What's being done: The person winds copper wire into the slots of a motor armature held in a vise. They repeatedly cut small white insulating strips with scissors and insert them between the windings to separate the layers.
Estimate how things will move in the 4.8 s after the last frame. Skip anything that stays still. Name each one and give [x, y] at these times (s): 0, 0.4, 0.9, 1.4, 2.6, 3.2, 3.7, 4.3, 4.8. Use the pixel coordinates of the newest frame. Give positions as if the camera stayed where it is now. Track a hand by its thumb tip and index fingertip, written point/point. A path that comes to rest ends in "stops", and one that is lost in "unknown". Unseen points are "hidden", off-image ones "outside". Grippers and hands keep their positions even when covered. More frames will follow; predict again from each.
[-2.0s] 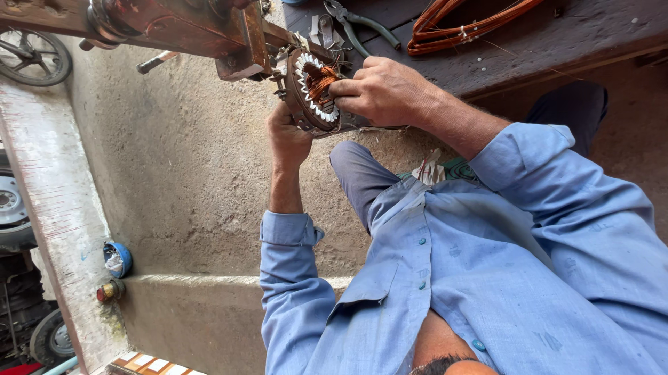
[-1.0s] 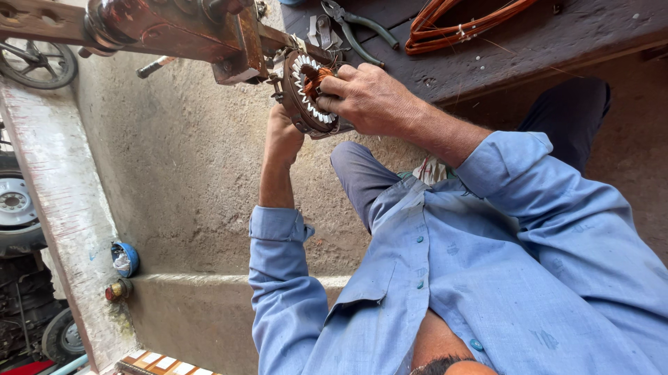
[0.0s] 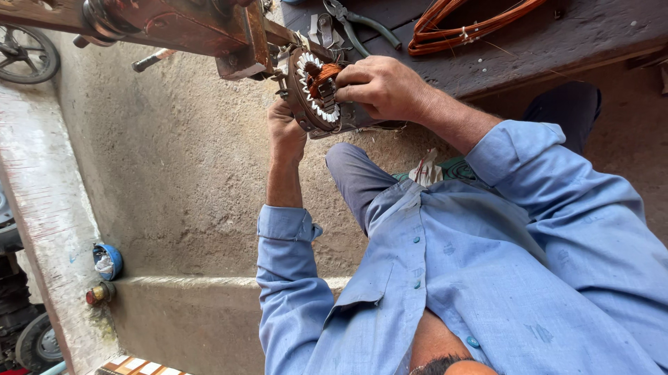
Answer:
large brass-handled scissors: hidden hidden hidden hidden hidden hidden hidden outside [627, 136]
small white insulating paper piece: hidden hidden hidden outside outside outside [596, 26] [585, 19] [582, 17]
small copper wire winding coil: [325, 76] [359, 85] [366, 60] [305, 64] stops
left hand: [317, 108]/[312, 102] [341, 116]/[336, 111] [356, 97]/[348, 88] [320, 102]/[322, 75] [424, 158]/[423, 163] [560, 57]/[561, 2] [588, 25]/[595, 13] [574, 19]/[579, 3] [574, 22]/[578, 2]
right hand: [358, 102]/[340, 96] [383, 109]/[366, 106] [391, 91]/[377, 86] [384, 84]/[369, 77] outside outside [625, 24]/[634, 5] outside [540, 156]/[538, 156]

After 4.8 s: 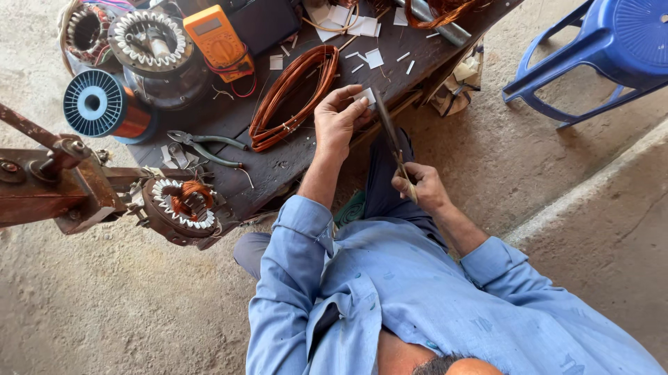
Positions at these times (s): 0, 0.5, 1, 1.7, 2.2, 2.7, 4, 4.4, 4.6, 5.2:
large brass-handled scissors: [397, 151] [375, 144] [377, 138] [396, 117] [387, 123] [369, 136] [362, 128] [388, 86] [389, 65] [376, 19]
small white insulating paper piece: [365, 97] [357, 91] [354, 86] [365, 78] [360, 81] [342, 78] [340, 71] [318, 114] [311, 157] [300, 174]
left hand: [365, 100]/[361, 89] [361, 94]/[357, 81] [355, 91]/[344, 66] [367, 76]/[347, 44] [362, 79]/[340, 40] [344, 79]/[345, 62] [343, 74]/[339, 62] [321, 120]/[319, 105] [311, 158]/[309, 148] [300, 177]/[297, 173]
right hand: [395, 182]/[396, 183] [379, 172]/[390, 178] [387, 170]/[390, 173] [402, 160]/[406, 162] [394, 165]/[400, 166] [379, 170]/[382, 168] [368, 161]/[377, 169] [389, 121]/[414, 125] [392, 98]/[422, 83] [396, 60]/[395, 31]

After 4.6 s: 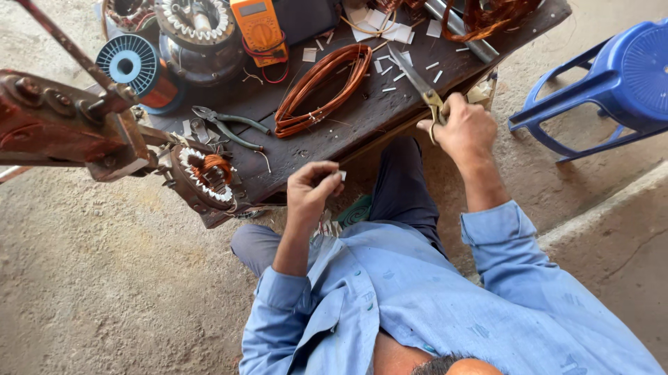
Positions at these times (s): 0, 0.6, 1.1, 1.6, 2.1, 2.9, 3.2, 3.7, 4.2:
large brass-handled scissors: [430, 99] [426, 54] [380, 71] stops
small white insulating paper piece: [340, 176] [329, 190] [294, 197] [292, 199] [291, 203] [271, 212] [250, 176] [239, 173] [237, 175]
left hand: [338, 176]/[337, 166] [323, 193]/[320, 189] [300, 202]/[290, 192] [296, 207]/[288, 193] [295, 209]/[285, 200] [273, 218]/[269, 215] [221, 217]/[219, 209] [212, 190]/[208, 181] [215, 188]/[215, 185]
right hand: [419, 127]/[450, 116] [429, 92]/[433, 65] [307, 209]/[291, 196] [293, 205]/[285, 191] [289, 203]/[286, 194] [274, 215]/[269, 207] [256, 177]/[252, 171] [246, 172]/[239, 166] [242, 174]/[238, 168]

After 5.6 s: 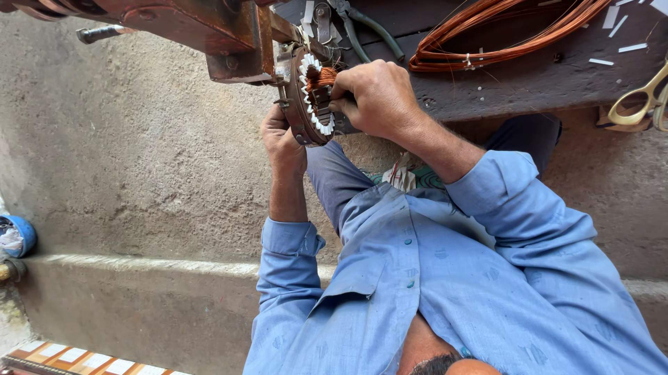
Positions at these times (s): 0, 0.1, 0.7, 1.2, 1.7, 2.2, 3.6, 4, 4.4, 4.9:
left hand: [305, 113]/[302, 109] [307, 115]/[300, 107] [307, 112]/[301, 106] [305, 107]/[299, 96] [313, 101]/[310, 91] [317, 97]/[310, 84] [305, 76]/[303, 72] [309, 96]/[319, 80] [298, 89]/[308, 73] [293, 91]/[300, 70]
right hand: [334, 105]/[338, 95] [334, 103]/[336, 93] [348, 114]/[333, 105] [341, 106]/[334, 99] [353, 105]/[342, 99] [362, 102]/[346, 95] [339, 76]/[344, 70] [349, 52]/[350, 37] [336, 57]/[340, 24] [332, 50]/[341, 37]

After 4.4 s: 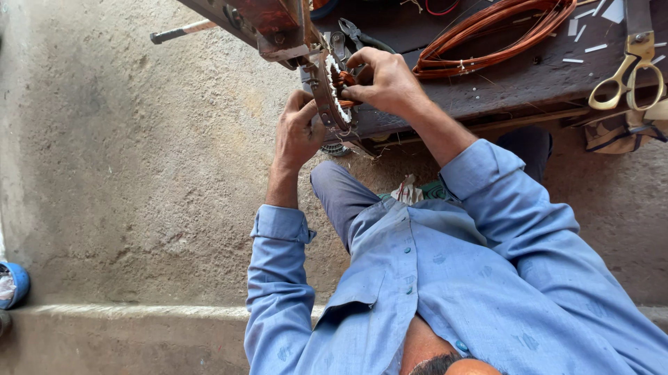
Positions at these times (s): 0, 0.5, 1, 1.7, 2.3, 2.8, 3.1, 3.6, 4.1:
small copper wire winding coil: [345, 90] [343, 89] [346, 89] [344, 93] [343, 92] [342, 96] [339, 93] [338, 94] [336, 101]
left hand: [314, 119]/[323, 104] [309, 121]/[316, 103] [310, 132]/[318, 109] [313, 124]/[323, 104] [308, 127]/[318, 107] [306, 137]/[309, 119] [304, 136]/[309, 114] [304, 136]/[308, 118] [302, 143]/[311, 121]

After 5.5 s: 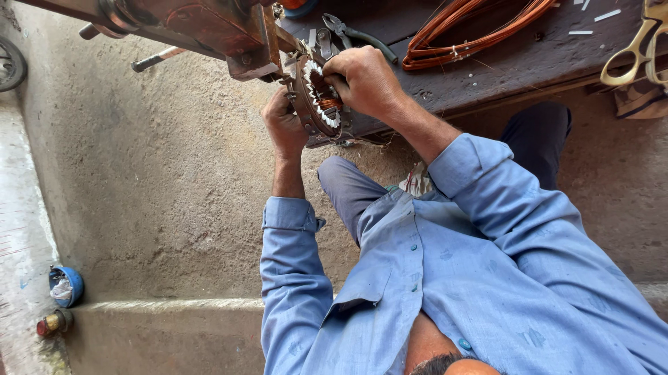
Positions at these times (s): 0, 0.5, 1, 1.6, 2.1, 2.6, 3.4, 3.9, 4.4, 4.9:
small copper wire winding coil: [329, 98] [329, 101] [333, 105] [334, 90] [335, 87] [334, 72] [329, 68] [327, 68] [327, 71] [330, 73]
left hand: [313, 97]/[305, 91] [309, 94]/[306, 91] [306, 97]/[309, 90] [308, 85]/[308, 70] [303, 106]/[297, 80] [318, 92]/[311, 83] [312, 87]/[314, 67] [320, 90]/[321, 68] [321, 94]/[322, 67] [321, 86]/[322, 68]
right hand: [328, 79]/[324, 71] [330, 79]/[333, 72] [334, 80]/[333, 77] [334, 70]/[331, 68] [344, 100]/[343, 80] [342, 76]/[343, 63] [344, 73]/[333, 57] [336, 73]/[329, 58] stops

